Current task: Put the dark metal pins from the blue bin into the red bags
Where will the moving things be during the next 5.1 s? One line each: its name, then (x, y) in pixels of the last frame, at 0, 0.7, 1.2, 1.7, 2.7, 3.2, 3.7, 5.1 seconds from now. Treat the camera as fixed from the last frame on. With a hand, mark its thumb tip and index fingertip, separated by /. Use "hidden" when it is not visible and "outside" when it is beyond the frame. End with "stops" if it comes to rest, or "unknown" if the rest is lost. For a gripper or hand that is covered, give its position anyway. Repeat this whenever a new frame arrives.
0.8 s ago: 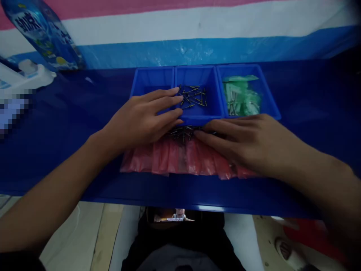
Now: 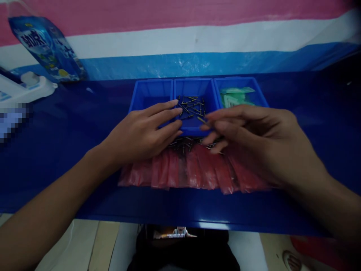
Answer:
left hand: (175, 132)/(180, 126) (179, 134)/(181, 126) (176, 133)/(180, 124) (177, 135)/(181, 118) stops
right hand: (215, 127)/(205, 122) (204, 149)/(193, 142) (216, 130)/(208, 118) (217, 136)/(207, 130) unknown

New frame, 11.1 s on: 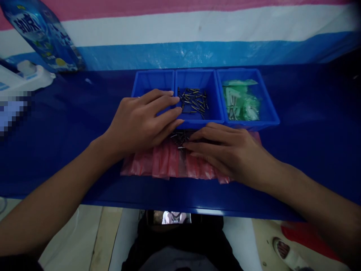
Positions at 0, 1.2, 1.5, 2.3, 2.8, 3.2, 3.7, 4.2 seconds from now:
dark metal pin: hidden hidden (176, 146) (183, 152) (205, 116) hidden hidden hidden
right hand: (195, 152)/(183, 148) (222, 115)/(216, 92) (193, 158)/(178, 154) (192, 160)/(183, 162) (214, 115)/(214, 109) (193, 156)/(176, 150) (194, 153)/(178, 148) (197, 154)/(183, 153)

